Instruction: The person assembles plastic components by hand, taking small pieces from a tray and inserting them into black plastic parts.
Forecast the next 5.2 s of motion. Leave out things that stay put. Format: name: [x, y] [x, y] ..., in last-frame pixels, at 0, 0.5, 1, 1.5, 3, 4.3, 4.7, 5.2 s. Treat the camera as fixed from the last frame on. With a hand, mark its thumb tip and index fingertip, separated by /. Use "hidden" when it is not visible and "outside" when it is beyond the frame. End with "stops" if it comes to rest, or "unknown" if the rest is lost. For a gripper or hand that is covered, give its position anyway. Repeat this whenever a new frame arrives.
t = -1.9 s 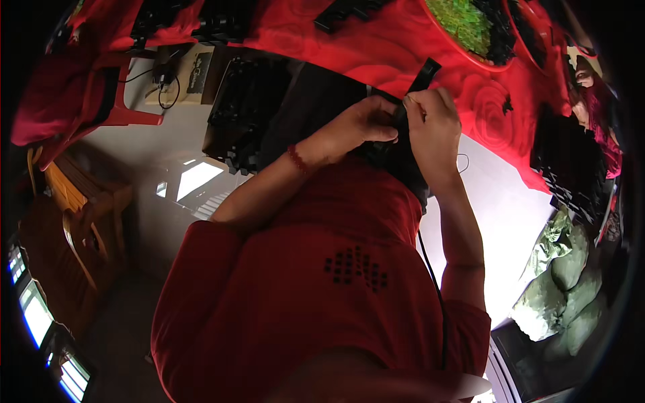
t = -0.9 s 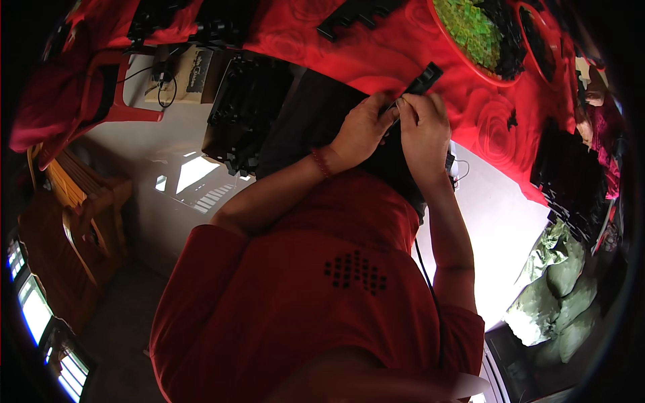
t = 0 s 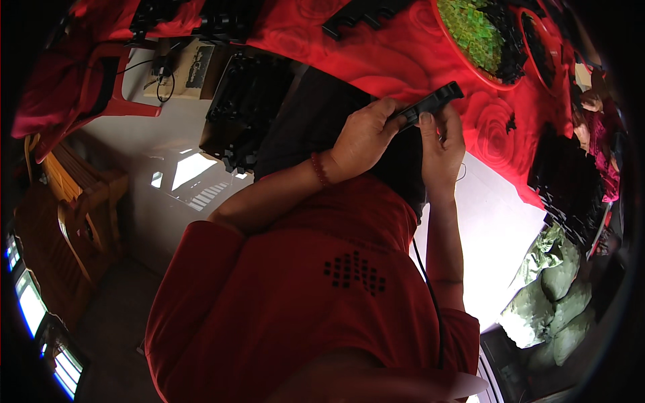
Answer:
long black plastic part: [410, 115] [409, 115] [407, 117] [403, 108] [406, 106] [413, 116] [418, 117] [403, 84]
left hand: [401, 119]/[406, 107] [406, 122]/[392, 121] [406, 125]/[394, 128] [395, 111]/[388, 105] [400, 111]/[399, 105] [388, 133]/[410, 121] [384, 89]/[409, 94] [394, 77]/[404, 69]
right hand: [422, 115]/[431, 101] [413, 120]/[429, 106] [412, 124]/[429, 113] [409, 116]/[408, 108] [436, 101]/[447, 95] [439, 106]/[437, 102] [458, 110]/[477, 98] [428, 120]/[439, 116]

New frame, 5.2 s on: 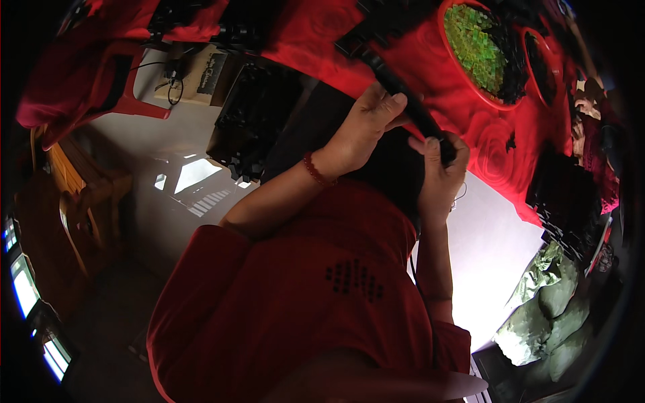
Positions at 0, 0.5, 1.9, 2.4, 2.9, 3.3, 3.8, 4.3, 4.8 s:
long black plastic part: [408, 103] [410, 101] [435, 130] [440, 119] [436, 110] [421, 92] [427, 87] [430, 115] [428, 116]
left hand: [400, 96]/[410, 89] [408, 109]/[410, 110] [421, 140]/[431, 130] [409, 129]/[423, 111] [410, 104]/[410, 70] [420, 92]/[420, 92] [419, 102]/[419, 96] [423, 119]/[428, 126] [424, 118]/[425, 132]
right hand: [430, 139]/[441, 134] [407, 153]/[426, 127] [490, 101]/[473, 92] [490, 99]/[480, 87] [496, 118]/[482, 107] [475, 135]/[465, 118] [444, 125]/[452, 104] [445, 111]/[459, 100] [445, 105]/[458, 100]

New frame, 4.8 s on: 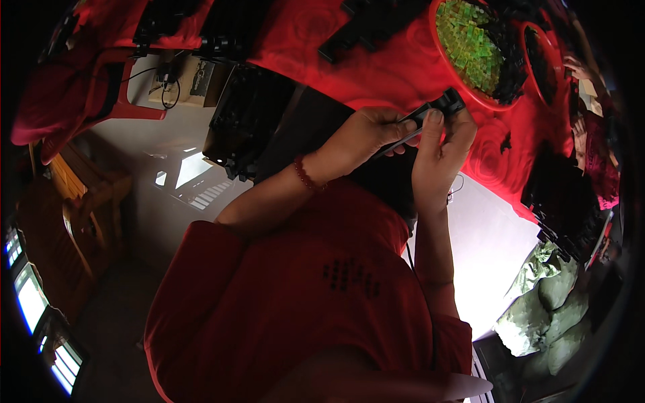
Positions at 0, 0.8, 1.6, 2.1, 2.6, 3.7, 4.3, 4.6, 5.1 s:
long black plastic part: [414, 123] [412, 107] [406, 93] [395, 91] [401, 94] stops
small translucent green piece: hidden hidden hidden [483, 63] [425, 91] [420, 94] [418, 94] [417, 92] [427, 87]
left hand: [411, 125]/[412, 138] [409, 126]/[407, 102] [388, 103]/[397, 76] [364, 109]/[381, 100] [384, 109]/[399, 94] [379, 107]/[400, 95] [383, 106]/[399, 96] [379, 102]/[398, 93] [382, 103]/[388, 82]
right hand: [432, 113]/[446, 107] [445, 92]/[438, 94] [481, 66]/[479, 59] [486, 68]/[484, 59] [426, 95]/[430, 86] [421, 98]/[427, 91] [420, 98]/[423, 90] [420, 94]/[422, 86] [436, 90]/[438, 85]

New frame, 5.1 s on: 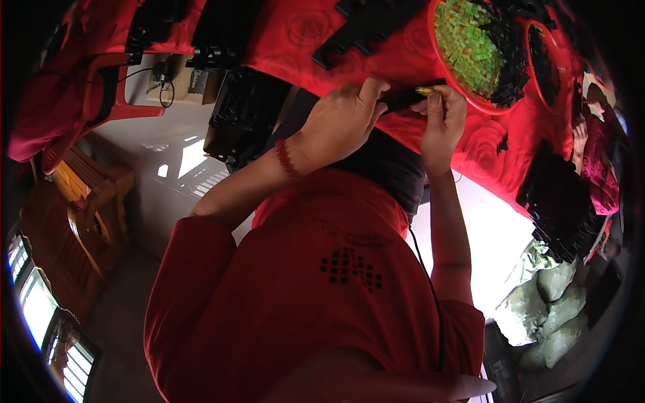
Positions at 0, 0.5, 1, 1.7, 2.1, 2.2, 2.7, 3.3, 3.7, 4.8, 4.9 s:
long black plastic part: [396, 100] [409, 94] [421, 121] [408, 107] [407, 108] [407, 108] [409, 108] [415, 101] [422, 103] [416, 121] [413, 114]
small translucent green piece: [424, 91] [424, 79] [458, 122] [430, 117] [432, 118] [432, 118] [431, 115] hidden hidden hidden hidden
left hand: [378, 108]/[383, 88] [391, 119]/[401, 115] [405, 119]/[411, 108] [391, 116]/[393, 96] [392, 118]/[393, 99] [392, 118]/[394, 98] [392, 116]/[395, 98] [386, 122]/[378, 99] [391, 120]/[387, 95] [394, 105]/[409, 132] [389, 99]/[408, 126]
right hand: [433, 95]/[435, 89] [433, 83]/[431, 75] [470, 129]/[475, 122] [428, 121]/[436, 116] [428, 120]/[433, 116] [428, 119]/[432, 117] [431, 115]/[435, 109] [493, 81]/[494, 65] [496, 99]/[482, 83] [486, 104]/[480, 91] [483, 108]/[481, 93]

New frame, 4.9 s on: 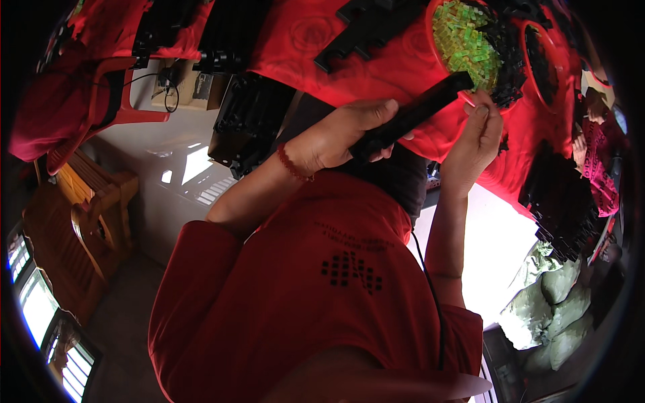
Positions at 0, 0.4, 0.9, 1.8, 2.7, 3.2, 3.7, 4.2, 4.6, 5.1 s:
long black plastic part: [413, 115] [412, 104] [414, 97] [406, 101] [285, 7] outside [273, 7] stops
long black plastic part: hidden hidden outside outside outside outside outside outside [404, 10] [423, 90]
left hand: [390, 100]/[409, 127] [388, 98]/[409, 113] [396, 109]/[408, 113] [391, 106]/[398, 106] [332, 65]/[304, 40] [275, 34]/[268, 20] [302, 28]/[299, 4] [390, 12]/outside [370, 33]/[383, 6] [374, 80]/[405, 63]
right hand: [482, 107]/[480, 93] [450, 116]/[455, 99] [403, 126]/[423, 98] [399, 126]/[420, 102] [424, 116]/[431, 96] [418, 112]/[417, 101] [418, 111]/[417, 99] [416, 112]/[414, 101] [419, 110]/[424, 96] [453, 122]/[465, 99]

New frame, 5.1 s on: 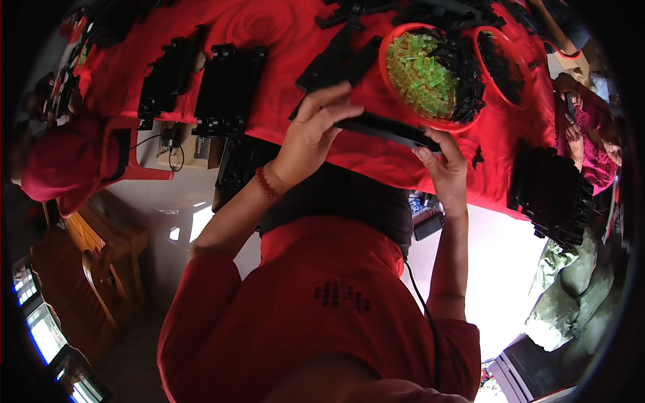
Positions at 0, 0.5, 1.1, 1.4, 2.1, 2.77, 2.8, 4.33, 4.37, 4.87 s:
long black plastic part: [383, 128] [370, 121] [366, 132] [373, 129] [374, 128] [375, 126] [375, 126] [376, 133] stops
small translucent green piece: hidden hidden hidden [412, 95] [378, 118] hidden hidden hidden hidden hidden
left hand: [340, 129]/[359, 108] [370, 118]/[372, 111] [365, 138]/[376, 124] [374, 151]/[375, 117] [374, 152]/[380, 119] [372, 151]/[382, 122] [371, 152]/[380, 121] [370, 162]/[377, 129] stops
right hand: [416, 150]/[425, 126] [386, 164]/[398, 140] [422, 93]/[412, 77] [414, 96]/[415, 87] [377, 122]/[379, 119] [371, 136]/[381, 120] [372, 136]/[381, 122] [459, 112]/[464, 103] [466, 108]/[472, 101] [463, 100]/[469, 97]

